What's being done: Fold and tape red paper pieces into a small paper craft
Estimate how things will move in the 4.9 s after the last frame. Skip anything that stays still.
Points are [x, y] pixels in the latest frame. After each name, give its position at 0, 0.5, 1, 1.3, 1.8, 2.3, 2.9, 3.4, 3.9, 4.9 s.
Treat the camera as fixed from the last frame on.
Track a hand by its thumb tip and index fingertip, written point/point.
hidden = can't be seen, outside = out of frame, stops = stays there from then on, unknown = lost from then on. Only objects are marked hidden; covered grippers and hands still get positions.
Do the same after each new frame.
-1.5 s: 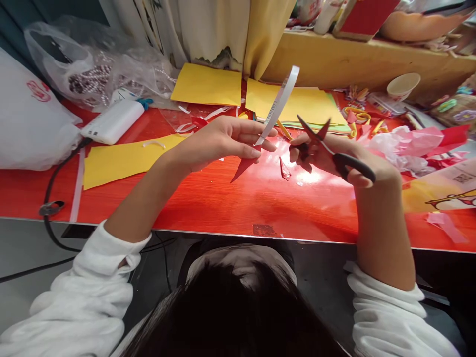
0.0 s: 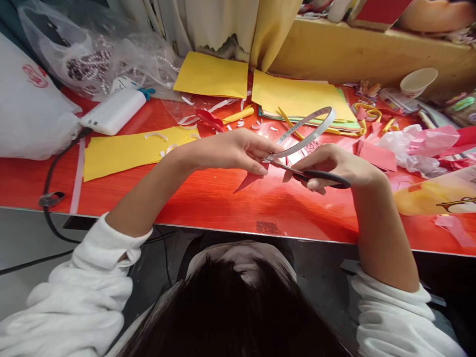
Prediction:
black-handled scissors: [306, 175] [303, 178] [301, 184] [299, 185] [297, 184] [295, 183] [299, 185] [301, 179] [280, 181] [246, 185]
thin white tape roll: [303, 133] [303, 143] [303, 160] [302, 163] [300, 163] [300, 160] [301, 167] [299, 134] [287, 117] [261, 140]
small pointed red paper piece: [248, 180] [247, 183] [247, 187] [245, 188] [244, 187] [242, 185] [241, 185] [242, 176] [241, 156] [231, 147]
left hand: [265, 174]/[295, 162] [265, 180]/[291, 170] [256, 186]/[284, 179] [257, 189]/[286, 183] [255, 188]/[284, 183] [254, 187]/[283, 179] [249, 182]/[276, 174] [252, 168]/[275, 161] [264, 150]/[271, 149] [269, 118]/[257, 142]
right hand: [304, 188]/[287, 183] [298, 193]/[284, 186] [297, 200]/[281, 188] [298, 202]/[285, 194] [296, 200]/[289, 193] [296, 195]/[288, 190] [297, 200]/[286, 195] [304, 203]/[268, 167] unknown

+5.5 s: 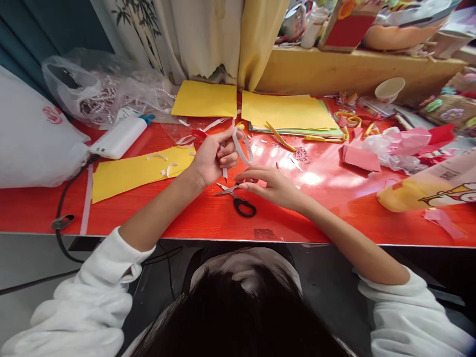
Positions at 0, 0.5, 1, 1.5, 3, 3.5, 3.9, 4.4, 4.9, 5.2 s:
thin white tape roll: [242, 145] [237, 137] [245, 166] [259, 182] stops
small pointed red paper piece: [224, 165] [244, 161] [259, 154] [273, 148] [275, 171] [273, 165] [270, 165] stops
white tape backing strip: hidden hidden [259, 152] [273, 148] [276, 170] [274, 164] [271, 164] stops
left hand: [238, 123]/[246, 140] [244, 128]/[250, 143] [251, 129]/[249, 146] [266, 150]/[254, 161] [273, 162]/[270, 165] [263, 145]/[268, 151] [265, 144]/[260, 151] [261, 142]/[259, 149] stops
right hand: [241, 188]/[235, 184] [246, 179]/[250, 187] [260, 174]/[272, 185] [289, 142]/[272, 155] [273, 179]/[270, 189] [278, 180]/[277, 188] [280, 175]/[273, 188] [277, 179]/[269, 191] [279, 183]/[271, 196] [281, 180]/[270, 194]

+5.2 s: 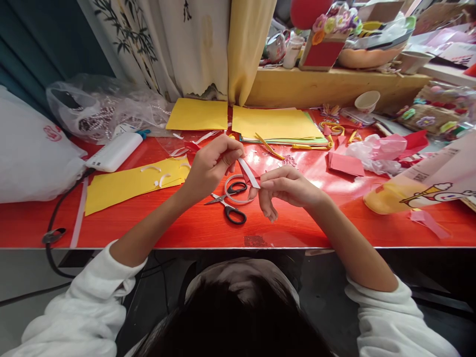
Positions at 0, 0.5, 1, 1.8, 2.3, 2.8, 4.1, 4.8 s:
small pointed red paper piece: [249, 174] [254, 156] [262, 147] [264, 148] [264, 149] [263, 149] [256, 153] [250, 169]
white tape backing strip: [248, 173] [253, 155] [262, 148] [263, 149] [263, 151] [262, 151] [254, 154] [245, 161]
left hand: [240, 152]/[242, 160] [250, 167]/[252, 161] [252, 173]/[255, 166] [252, 175]/[258, 167] [252, 175]/[258, 170] [251, 173]/[257, 169] [249, 167]/[251, 171] [214, 135]/[217, 141]
right hand: [261, 186]/[252, 199] [258, 166]/[258, 183] [259, 163]/[255, 178] [258, 164]/[259, 184] [257, 165]/[259, 184] [257, 166]/[259, 186] [256, 169]/[258, 186] [255, 179]/[260, 197]

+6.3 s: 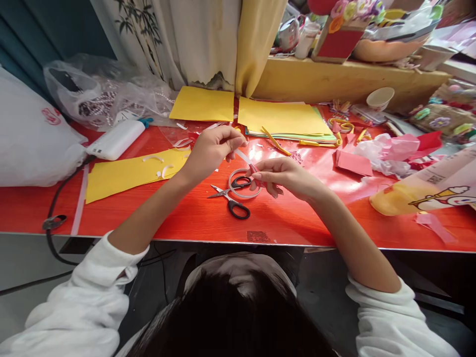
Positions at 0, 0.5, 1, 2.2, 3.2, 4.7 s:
small pointed red paper piece: [256, 176] [253, 175] [251, 174] [247, 175] hidden [269, 176]
left hand: [245, 138]/[244, 147] [227, 120]/[227, 130] [252, 148]/[246, 164] [245, 165]/[237, 175] [257, 142]/[248, 161] [266, 164]/[263, 167]
right hand: [254, 176]/[251, 180] [253, 176]/[243, 173] [251, 177]/[244, 172] [247, 190]/[232, 186] [271, 171]/[255, 164] [278, 174]/[270, 163]

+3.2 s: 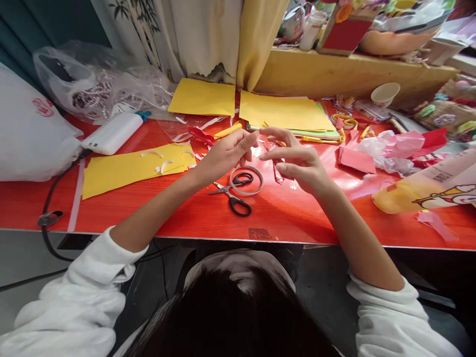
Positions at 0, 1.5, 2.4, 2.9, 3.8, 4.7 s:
folded red paper craft: [201, 136] [201, 136] [205, 130] [247, 122] [267, 127] [269, 128]
left hand: [262, 137]/[252, 157] [269, 161]/[265, 164] [209, 132]/[208, 131] [238, 119]/[240, 120] [250, 150]/[256, 139] [252, 148]/[248, 148]
right hand: [277, 167]/[259, 160] [280, 171]/[273, 159] [281, 150]/[277, 149] [278, 127]/[263, 140] [264, 128]/[259, 130] [275, 124]/[266, 118]

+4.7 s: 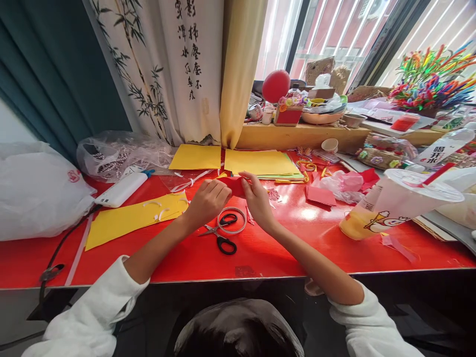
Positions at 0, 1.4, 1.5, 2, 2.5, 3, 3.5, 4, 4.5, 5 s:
right hand: [244, 180]/[238, 175] [246, 179]/[240, 178] [246, 179]/[240, 178] [245, 178]/[240, 179] [245, 178]/[242, 179] [245, 179]/[242, 178] [245, 179]/[242, 179] [245, 179]/[241, 179] [242, 180]/[241, 179] [231, 188]/[226, 190]

